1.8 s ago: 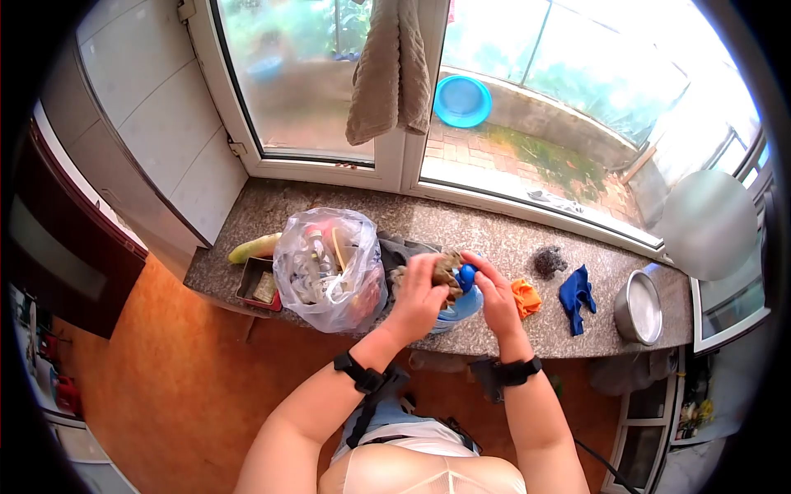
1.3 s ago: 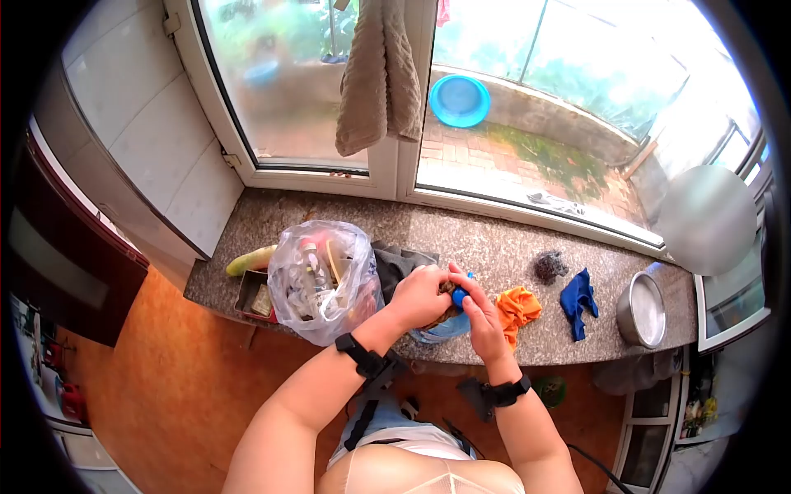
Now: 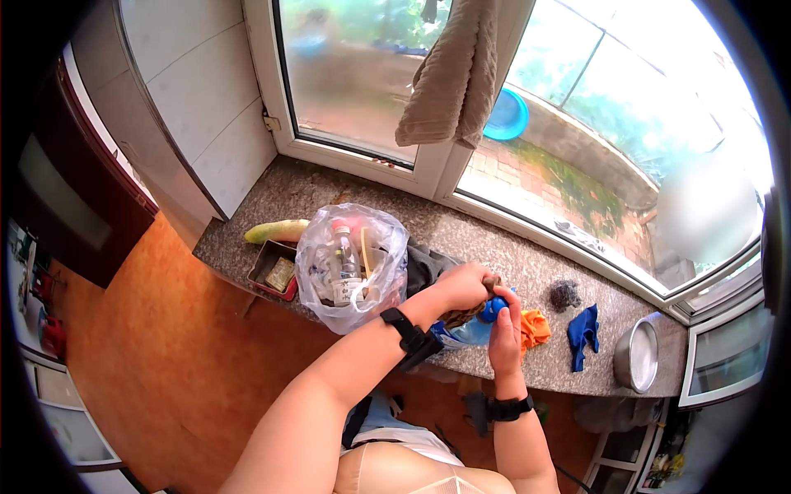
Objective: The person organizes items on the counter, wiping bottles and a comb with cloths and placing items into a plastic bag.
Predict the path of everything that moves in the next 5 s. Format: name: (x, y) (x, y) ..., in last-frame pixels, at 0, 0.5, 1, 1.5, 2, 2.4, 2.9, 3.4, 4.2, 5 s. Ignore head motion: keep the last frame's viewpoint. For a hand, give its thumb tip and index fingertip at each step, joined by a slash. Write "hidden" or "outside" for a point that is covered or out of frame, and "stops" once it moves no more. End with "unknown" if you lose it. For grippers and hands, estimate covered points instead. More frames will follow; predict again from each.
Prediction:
large plastic bottle with blue pump: (476, 322) (473, 311) (479, 329) (476, 317) (466, 305) (476, 314) (474, 324) (485, 318) (483, 327) (483, 314)
brown patterned cloth: (472, 304) (466, 349) (492, 317) (490, 329) (498, 334) (491, 330) (489, 306) (512, 318) hidden (498, 331)
orange cloth: (533, 329) (533, 329) (533, 329) (533, 329) (533, 329) (533, 329) (533, 329) (533, 329) (544, 327) (500, 314)
left hand: (489, 291)/(492, 282) (476, 340)/(482, 328) (483, 336)/(492, 299) (483, 324)/(491, 299) (470, 314)/(479, 292) (481, 323)/(489, 299) (485, 321)/(490, 293) (487, 326)/(488, 299) (483, 338)/(490, 315) (487, 325)/(490, 294)
right hand: (504, 306)/(497, 285) (462, 369)/(486, 327) (505, 316)/(505, 295) (503, 332)/(508, 317) (501, 335)/(514, 310) (509, 333)/(515, 318) (510, 326)/(510, 306) (522, 316)/(529, 299) (548, 339)/(556, 314) (501, 310)/(501, 289)

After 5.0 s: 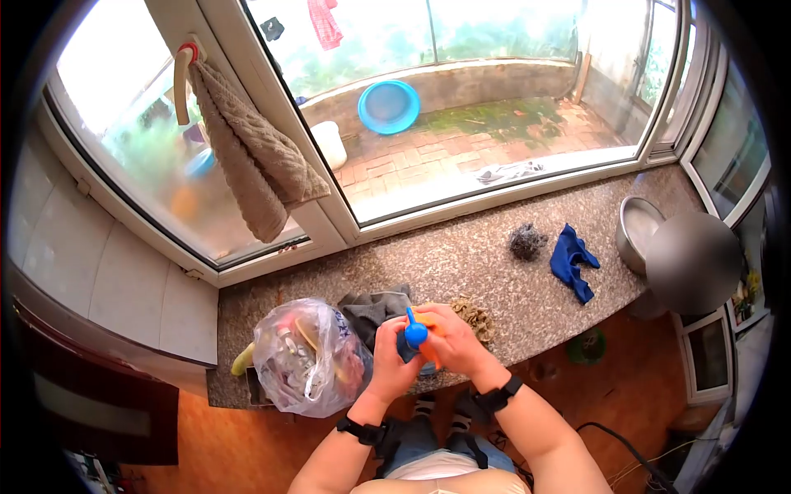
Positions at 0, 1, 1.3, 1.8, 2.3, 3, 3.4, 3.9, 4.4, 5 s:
large plastic bottle with blue pump: (418, 342) (428, 342) (428, 345) (432, 356) (415, 368) (421, 361) (416, 366) (421, 366) (408, 352) (407, 360)
orange cloth: (429, 336) (446, 335) (449, 355) (444, 350) (408, 333) (450, 353) (444, 336) (413, 338) (442, 355) (414, 335)
left hand: (429, 348)/(411, 322) (432, 351)/(417, 323) (436, 342)/(415, 321) (442, 366)/(422, 314) (417, 358)/(399, 340) (426, 364)/(415, 333) (430, 371)/(402, 329) (436, 364)/(397, 348) (414, 364)/(381, 324) (424, 361)/(388, 319)
right hand: (426, 333)/(416, 313) (441, 336)/(431, 328) (448, 358)/(452, 332) (441, 344)/(429, 336) (416, 341)/(404, 330) (452, 362)/(454, 335) (446, 358)/(440, 340) (424, 341)/(410, 333) (429, 365)/(440, 333) (407, 334)/(391, 324)

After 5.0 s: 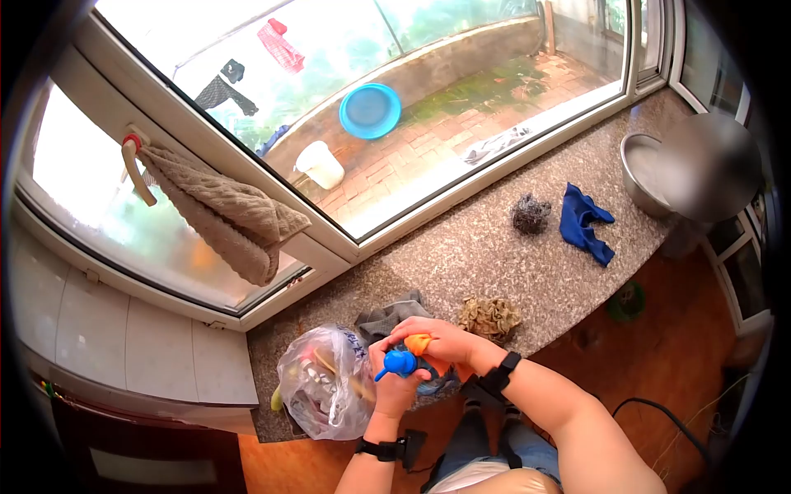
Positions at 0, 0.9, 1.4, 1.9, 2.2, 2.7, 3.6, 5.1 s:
orange cloth: (420, 346) (446, 331) (461, 379) (474, 375) (479, 373) (448, 357) (417, 357) (392, 364)
left hand: (432, 372)/(392, 335) (418, 365)/(407, 337) (380, 359)/(373, 337) (398, 371)/(392, 343) (390, 364)/(378, 339) (423, 363)/(390, 334) (424, 377)/(375, 338) (407, 369)/(397, 347)
right hand: (412, 347)/(393, 340) (430, 341)/(424, 335) (462, 339)/(452, 345) (455, 338)/(454, 343) (450, 346)/(458, 347) (440, 345)/(436, 318) (409, 359)/(394, 351) (425, 366)/(399, 344)

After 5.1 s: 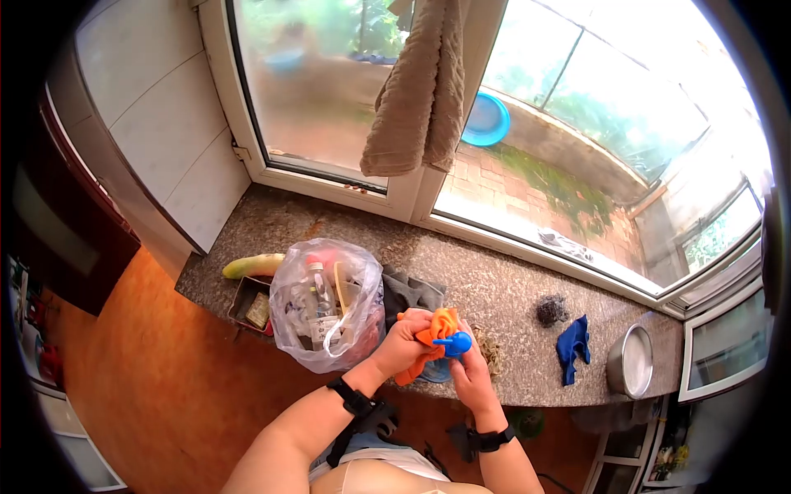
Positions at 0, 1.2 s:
large plastic bottle with blue pump: (445, 356) (428, 361)
orange cloth: (433, 338) (411, 337)
left hand: (444, 352)/(450, 329) (421, 329)/(430, 324)
right hand: (456, 359)/(453, 328) (437, 357)/(441, 344)

